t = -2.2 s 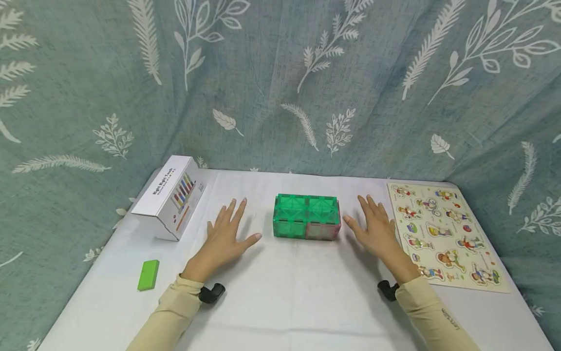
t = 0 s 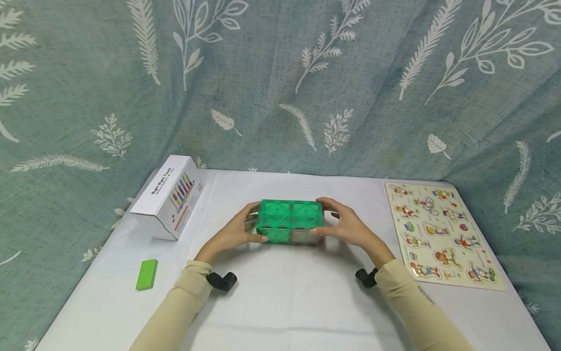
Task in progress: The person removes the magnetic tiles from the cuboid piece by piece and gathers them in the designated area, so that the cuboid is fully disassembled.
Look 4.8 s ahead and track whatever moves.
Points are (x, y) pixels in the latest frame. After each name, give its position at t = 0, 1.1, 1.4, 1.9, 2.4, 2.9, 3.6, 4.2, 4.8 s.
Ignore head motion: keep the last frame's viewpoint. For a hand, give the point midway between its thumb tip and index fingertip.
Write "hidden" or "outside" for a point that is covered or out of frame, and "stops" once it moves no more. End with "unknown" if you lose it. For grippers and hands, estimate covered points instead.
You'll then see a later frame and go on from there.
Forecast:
green and pink magnetic tile cuboid: (290, 221) (281, 225) stops
green square magnetic tile: (307, 214) (298, 218) (297, 218) (297, 218) (297, 218) (297, 218) (297, 218) (297, 213) (297, 200)
left hand: (255, 219) (245, 224) stops
right hand: (303, 214) (293, 217) stops

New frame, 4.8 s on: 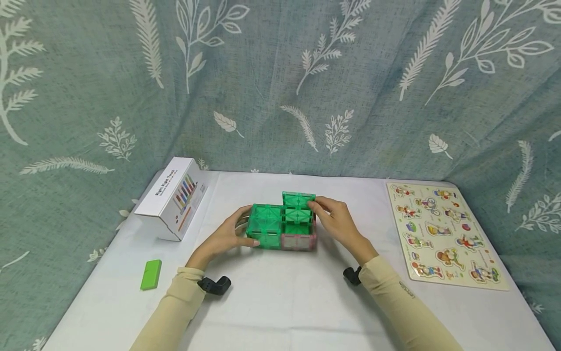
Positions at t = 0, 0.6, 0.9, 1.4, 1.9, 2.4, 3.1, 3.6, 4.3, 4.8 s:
green square magnetic tile: (299, 201) (299, 198) (299, 197) (296, 198) (293, 198) (292, 195) (292, 194) (290, 193) (294, 187) (310, 188)
right hand: (298, 203) (296, 203) (296, 203) (293, 203) (290, 203) (288, 200) (288, 197) (288, 195) (290, 190) (305, 189)

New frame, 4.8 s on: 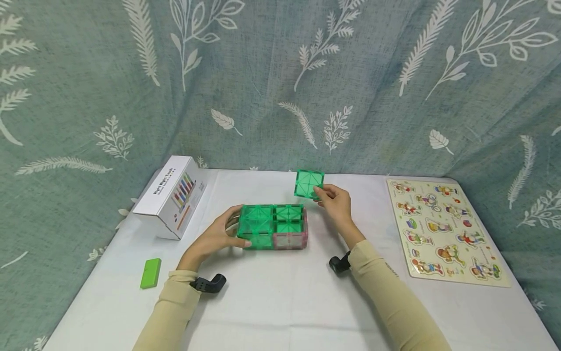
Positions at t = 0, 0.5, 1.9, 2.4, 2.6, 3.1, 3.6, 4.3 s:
green square magnetic tile: (309, 185) (318, 192) stops
right hand: (304, 187) (313, 190) (318, 192) (320, 193) (319, 193) (313, 195) (298, 197) (286, 209)

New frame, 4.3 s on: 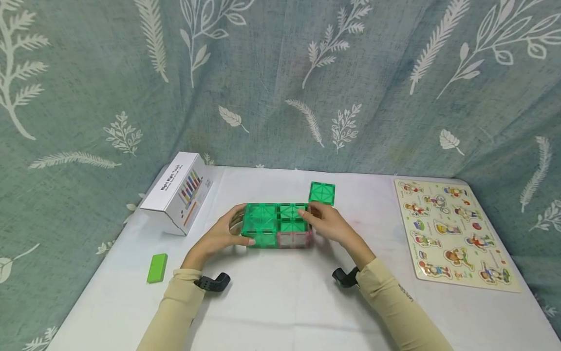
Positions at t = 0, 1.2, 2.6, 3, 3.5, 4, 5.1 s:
pink square magnetic tile: (310, 225) (311, 226) (316, 230) (318, 229) (319, 229) (321, 228) (327, 229)
right hand: (292, 207) (291, 210) (302, 215) (302, 216) (304, 217) (306, 218) (315, 218)

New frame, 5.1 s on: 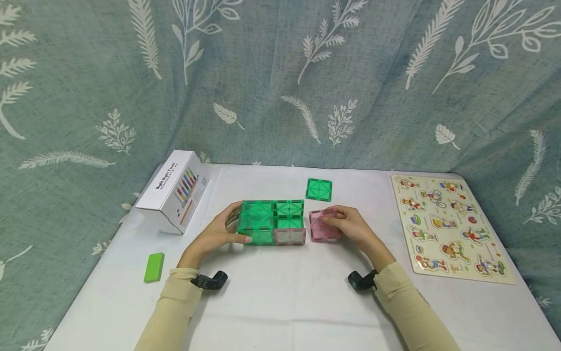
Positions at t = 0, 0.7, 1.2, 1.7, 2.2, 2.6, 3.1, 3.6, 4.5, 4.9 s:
pink square magnetic tile: (324, 226) (338, 238) (345, 218) (353, 197) stops
right hand: (312, 215) (326, 224) (338, 210) (351, 196) stops

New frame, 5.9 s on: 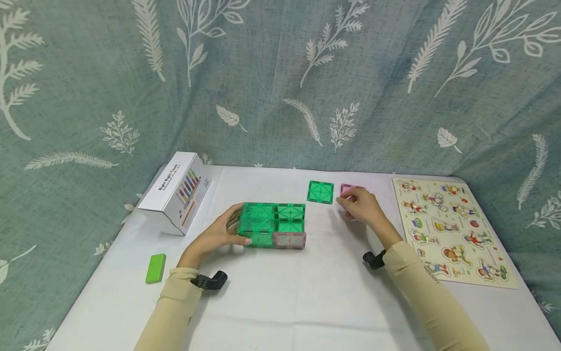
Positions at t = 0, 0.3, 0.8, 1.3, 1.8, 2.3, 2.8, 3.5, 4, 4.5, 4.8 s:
right hand: (328, 199) (313, 207) (296, 207) (282, 206) (281, 206) (281, 205) (281, 203) (282, 204) (290, 210) stops

